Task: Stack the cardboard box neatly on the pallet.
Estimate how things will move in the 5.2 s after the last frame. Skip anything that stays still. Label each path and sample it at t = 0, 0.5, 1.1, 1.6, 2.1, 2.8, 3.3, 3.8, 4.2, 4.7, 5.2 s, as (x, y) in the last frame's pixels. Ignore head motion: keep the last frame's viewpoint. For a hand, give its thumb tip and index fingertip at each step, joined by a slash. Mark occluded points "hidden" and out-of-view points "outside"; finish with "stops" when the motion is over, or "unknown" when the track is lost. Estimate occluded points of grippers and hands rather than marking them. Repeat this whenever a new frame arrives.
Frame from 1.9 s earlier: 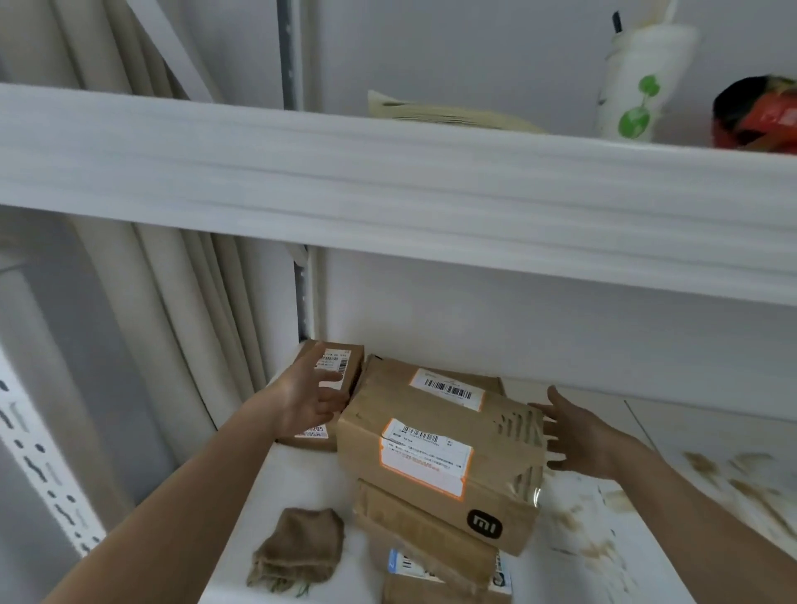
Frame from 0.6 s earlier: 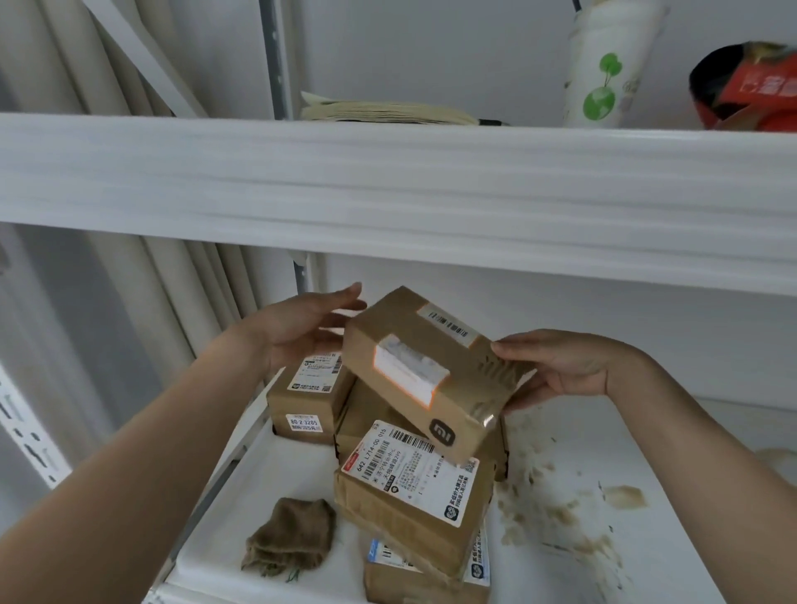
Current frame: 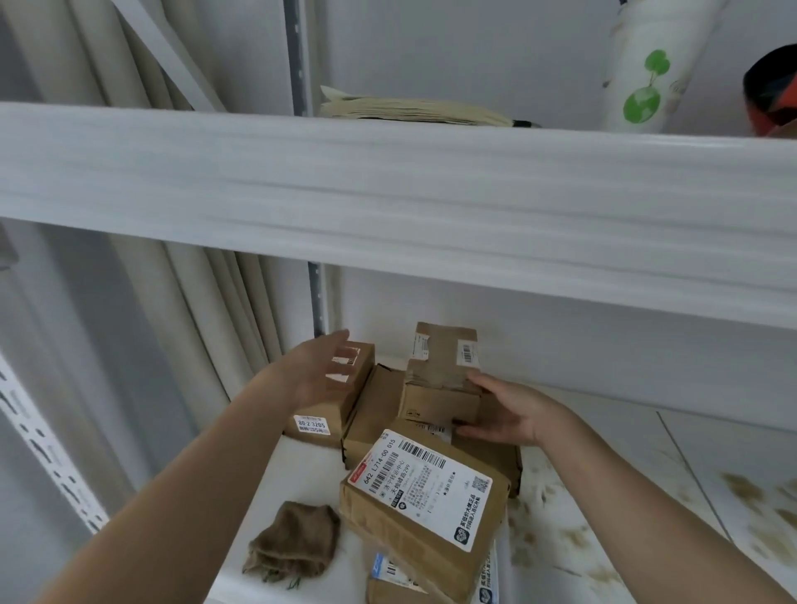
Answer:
cardboard box with Mi logo: (441, 371) (402, 378) (378, 417) stops
cardboard box with white label and number sticker: (334, 394) (334, 394) (334, 394) (323, 387) (327, 383) (276, 336) (298, 308) (418, 319) (456, 335) (451, 367) (435, 388)
large flat cardboard box: (417, 428) (417, 428) (417, 428) (453, 429) (444, 414) (399, 411) (367, 449) stops
left hand: (353, 335)/(360, 359) (340, 363)/(349, 391) (349, 394)/(350, 422) (300, 396)/(288, 405) (307, 376)/(281, 402) (255, 340)/(257, 356) (280, 313)/(284, 331) (392, 314)/(388, 331) (426, 334)/(412, 343) (432, 341)/(431, 355) (419, 349)/(424, 361)
right hand: (457, 379)/(452, 386) (428, 393)/(418, 400) (499, 420)/(505, 427) (502, 443)/(499, 432) (503, 443)/(502, 427) (469, 432)/(468, 418) (469, 420)/(474, 422) (447, 327)/(465, 326) (469, 336)/(469, 339) (471, 366)/(471, 369) (455, 387)/(453, 390)

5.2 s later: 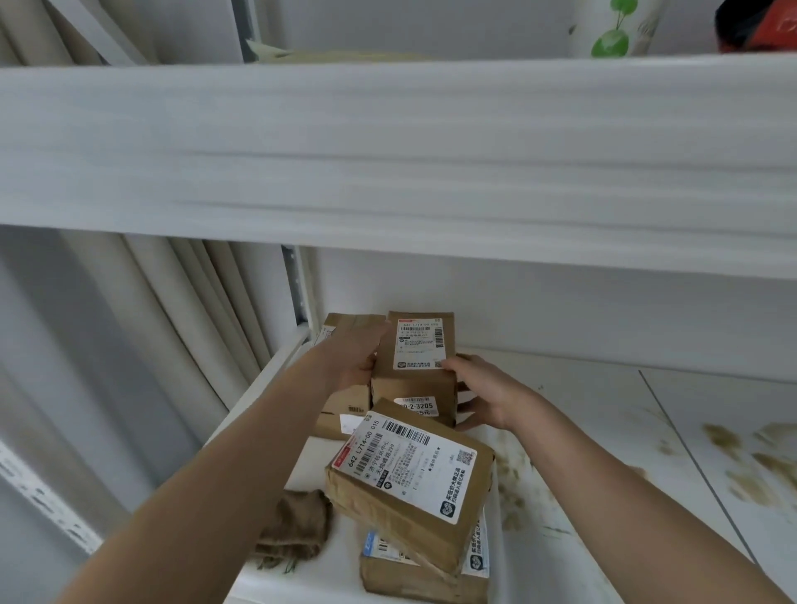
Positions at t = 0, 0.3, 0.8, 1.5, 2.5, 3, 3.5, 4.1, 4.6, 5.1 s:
cardboard box with red-cornered label: (408, 483) (408, 483) (407, 480) (341, 340) (331, 318) (341, 324) stops
cardboard box with blue-cornered label: (423, 569) (423, 569) (423, 569) (423, 569) (423, 569) (423, 569) (423, 569) (435, 553) (433, 388) (415, 324)
left hand: (398, 327)/(403, 339) (370, 340)/(368, 345) (380, 394)/(366, 448) (297, 312)/(301, 299) (315, 314)/(310, 299) (310, 309)/(310, 316) (336, 410)/(340, 417) (373, 479)/(383, 517) (351, 324)/(367, 330) (392, 331)/(390, 324)
right hand: (438, 363)/(437, 365) (458, 370)/(466, 368) (484, 482)/(460, 444) (389, 324)/(387, 333) (359, 332)/(360, 333) (397, 359)/(393, 350) (467, 468)/(472, 459) (468, 519)/(466, 511) (472, 406)/(460, 403) (432, 315)/(431, 318)

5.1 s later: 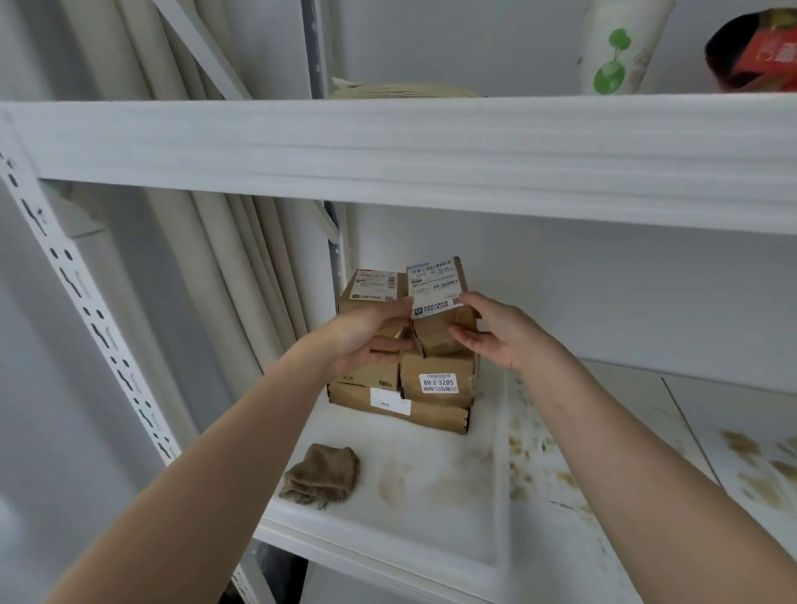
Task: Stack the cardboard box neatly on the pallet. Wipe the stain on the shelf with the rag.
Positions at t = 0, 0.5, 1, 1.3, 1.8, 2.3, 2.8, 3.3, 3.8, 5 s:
brown rag: (321, 475) (321, 475) (321, 475) (333, 480) (409, 450) (607, 420) (736, 452) outside outside outside
left hand: (419, 304)/(418, 302) (395, 319)/(403, 304) (325, 447)/(323, 437) (330, 447)/(329, 445) (408, 419)/(411, 428) (595, 388)/(600, 393) (765, 436)/(751, 435) outside outside outside
right hand: (454, 297)/(454, 302) (450, 307)/(446, 314) (497, 350)/(498, 344) (506, 375)/(510, 371) (526, 410)/(521, 409) (642, 426)/(624, 431) outside/(788, 397) outside outside outside

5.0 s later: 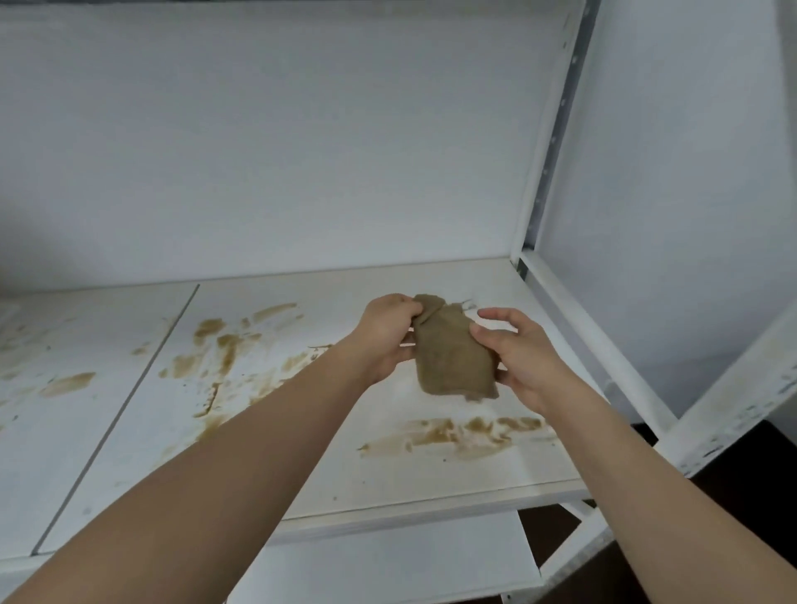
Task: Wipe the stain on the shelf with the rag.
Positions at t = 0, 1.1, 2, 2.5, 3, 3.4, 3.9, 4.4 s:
brown rag: (453, 350) (489, 330) (458, 304) (483, 278) (488, 314) (479, 333) (527, 357) (551, 374)
left hand: (422, 311)/(431, 313) (442, 341)/(422, 293) (435, 286)/(421, 283) (438, 302)/(419, 288) (439, 294)/(420, 289) (442, 311)/(420, 308) (433, 327)/(412, 330) (446, 336)/(428, 337)
right hand: (469, 326)/(472, 315) (466, 317)/(479, 299) (436, 298)/(430, 281) (467, 269)/(472, 256) (470, 304)/(473, 286) (459, 327)/(456, 306) (507, 344)/(510, 321) (531, 364)/(526, 339)

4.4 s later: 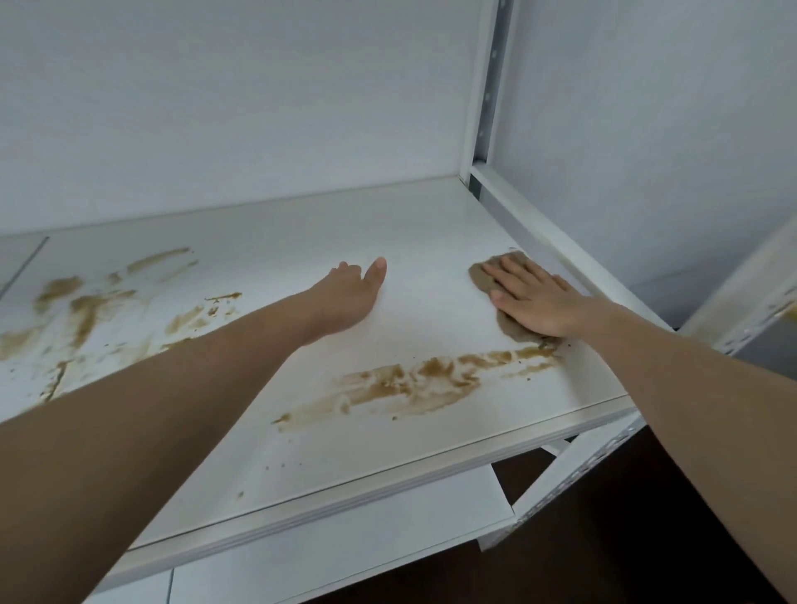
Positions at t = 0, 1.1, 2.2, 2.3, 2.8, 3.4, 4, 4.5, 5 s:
brown rag: (517, 299) (533, 362) (486, 374) (529, 355) (458, 381) (486, 359) (486, 353) (491, 351) (404, 415)
left hand: (383, 259)/(364, 270) (363, 308)/(357, 330) (354, 313)/(348, 312) (348, 315)/(340, 323) (339, 324)/(328, 338) (321, 378)/(319, 322) (280, 495)/(285, 339) (280, 396)/(335, 328) (275, 410)/(331, 324)
right hand: (494, 289)/(486, 261) (516, 351)/(503, 315) (475, 362)/(463, 321) (510, 341)/(503, 303) (447, 368)/(432, 327) (457, 345)/(458, 308) (460, 336)/(463, 299) (465, 333)/(472, 297) (421, 396)/(386, 371)

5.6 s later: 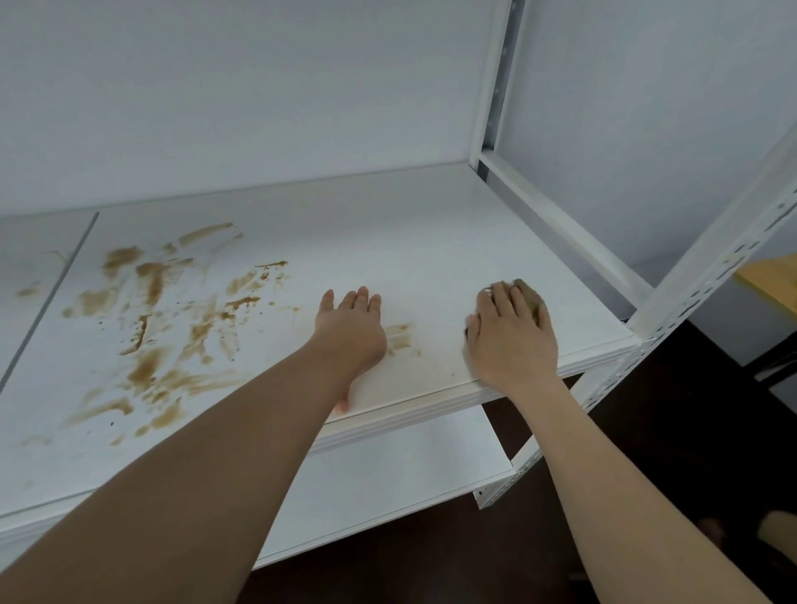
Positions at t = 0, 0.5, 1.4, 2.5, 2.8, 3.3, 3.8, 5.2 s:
brown rag: (511, 318) (517, 310) (471, 340) (471, 322) (388, 341) (373, 342) (359, 350) (345, 351)
left hand: (342, 337)/(374, 287) (340, 345)/(373, 286) (327, 365)/(345, 282) (316, 403)/(287, 285) (307, 397)/(282, 284) (281, 412)/(275, 287) (264, 426)/(283, 294) (264, 426)/(253, 304)
right hand: (478, 314)/(485, 295) (487, 304)/(499, 274) (447, 344)/(445, 306) (451, 311)/(470, 279) (365, 342)/(375, 298) (352, 343)/(360, 300) (337, 351)/(350, 306) (324, 343)/(352, 302)

